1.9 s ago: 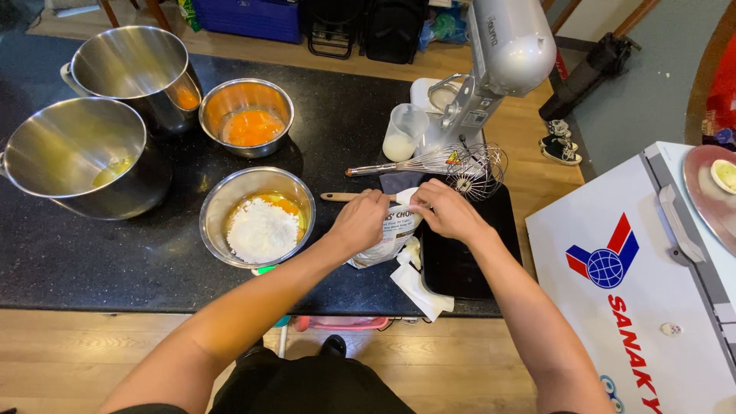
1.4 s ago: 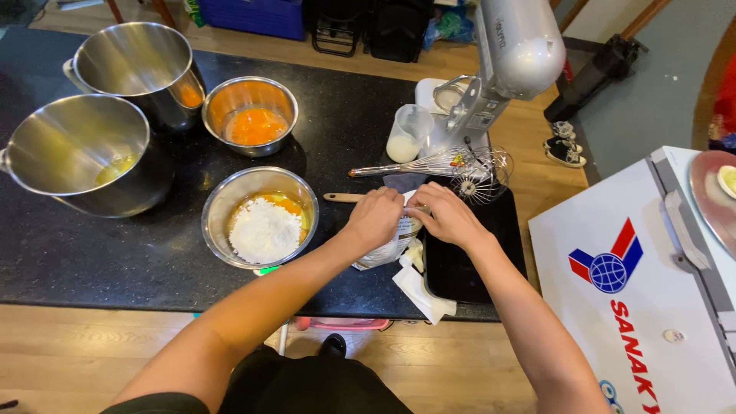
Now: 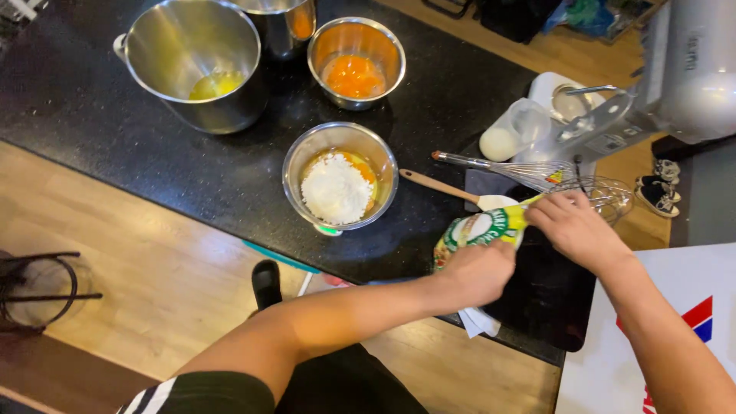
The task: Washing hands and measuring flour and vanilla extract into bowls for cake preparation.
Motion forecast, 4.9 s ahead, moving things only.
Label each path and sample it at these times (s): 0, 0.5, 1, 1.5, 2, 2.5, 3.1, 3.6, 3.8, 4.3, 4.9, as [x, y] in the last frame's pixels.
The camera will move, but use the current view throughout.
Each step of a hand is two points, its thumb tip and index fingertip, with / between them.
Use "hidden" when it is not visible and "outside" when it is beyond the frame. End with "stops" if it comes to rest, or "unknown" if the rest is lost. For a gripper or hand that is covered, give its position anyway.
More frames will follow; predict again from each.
yellow flour bag: [481, 233] [496, 232] stops
brown vanilla extract bottle: hidden hidden hidden [161, 156] [124, 161] outside [119, 217] [276, 219] [311, 208] [324, 186] [354, 178]
black bottle cap: hidden hidden hidden hidden hidden outside [76, 165] [252, 178] [289, 170] [296, 146] [314, 142]
left hand: [501, 269]/[494, 260] [281, 251]/[277, 239] [32, 250]/[41, 255] [98, 245]/[105, 245] [106, 248]/[109, 251] outside [71, 179]/[91, 156] [265, 174]/[250, 187] [286, 159]/[259, 194] [296, 154]/[298, 142] [307, 154]/[323, 135]
right hand: [541, 228]/[528, 217] [423, 258]/[413, 240] [112, 240]/[112, 237] [167, 160]/[168, 148] [118, 162]/[126, 148] outside [106, 260]/[146, 211] [247, 254]/[283, 212] [294, 235]/[324, 204] [319, 216]/[344, 181] [350, 210]/[374, 171]

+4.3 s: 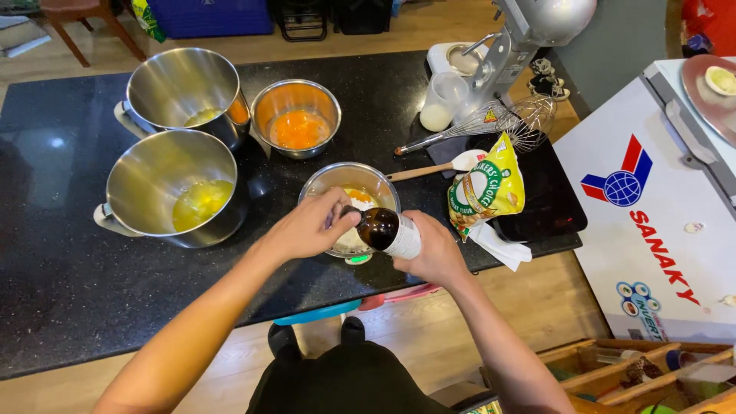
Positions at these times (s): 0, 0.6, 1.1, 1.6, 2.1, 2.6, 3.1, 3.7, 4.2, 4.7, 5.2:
brown vanilla extract bottle: [386, 231] [399, 211] [396, 207] [394, 206] [394, 206] [400, 206] [401, 207] [412, 212] [394, 203] [386, 193] [387, 193]
black bottle cap: [348, 214] [348, 203] [347, 207] [344, 209] [344, 207] [348, 208] [351, 201] [349, 178] [359, 169] [379, 151] [374, 155]
left hand: [355, 220]/[346, 210] [350, 216]/[350, 194] [349, 219]/[347, 198] [347, 220]/[347, 199] [348, 218]/[346, 198] [353, 219]/[351, 198] [355, 211]/[353, 194] [351, 190]/[353, 172] [360, 186]/[363, 162] [372, 170]/[390, 140] [374, 164]/[383, 143]
right hand: [398, 257]/[401, 217] [415, 237]/[416, 196] [421, 230]/[413, 186] [423, 225]/[413, 183] [418, 230]/[412, 189] [426, 229]/[420, 184] [419, 234]/[418, 192] [415, 238]/[429, 205] [397, 232]/[408, 195] [376, 221]/[397, 184] [381, 220]/[402, 184]

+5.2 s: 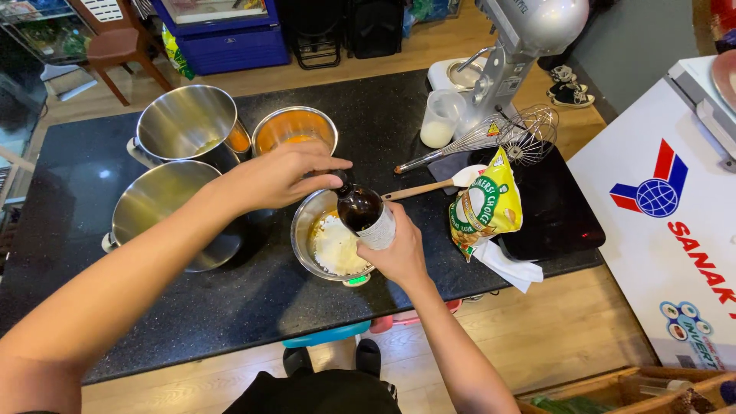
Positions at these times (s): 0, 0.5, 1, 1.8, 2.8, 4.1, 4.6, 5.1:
brown vanilla extract bottle: [365, 215] [359, 220] [356, 227] [413, 248] [546, 376] [508, 347] [511, 346] [466, 326]
black bottle cap: [338, 179] [329, 188] [327, 204] [395, 212] [560, 336] [515, 308] [521, 307] [471, 286]
white paper towel: [508, 267] [508, 267] [508, 267] [508, 267] [507, 277] [413, 232] [482, 254] [487, 255]
left hand: [337, 189]/[348, 167] [334, 213]/[340, 133] [331, 195]/[316, 195] [343, 229]/[342, 220] [485, 289]/[487, 282] [414, 243]/[413, 240] [489, 273]/[487, 272] [461, 289]/[469, 270]
right hand: [357, 243]/[379, 205] [354, 251]/[374, 212] [360, 254]/[374, 217] [402, 287]/[425, 256] [510, 386]/[536, 377] [480, 365]/[497, 352] [482, 366]/[501, 352] [441, 353]/[457, 336]

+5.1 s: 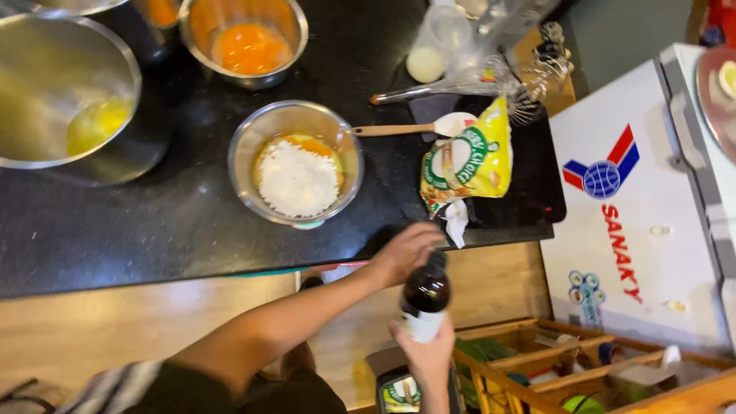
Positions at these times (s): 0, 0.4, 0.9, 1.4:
brown vanilla extract bottle: [424, 300] [128, 385] outside [59, 237]
black bottle cap: [437, 260] [58, 387] outside hidden
left hand: [425, 260]/[438, 242] [62, 384]/[61, 387] outside [90, 403]/[105, 390]
right hand: [393, 326]/[413, 309] outside/[145, 367] outside [57, 255]/[52, 229]

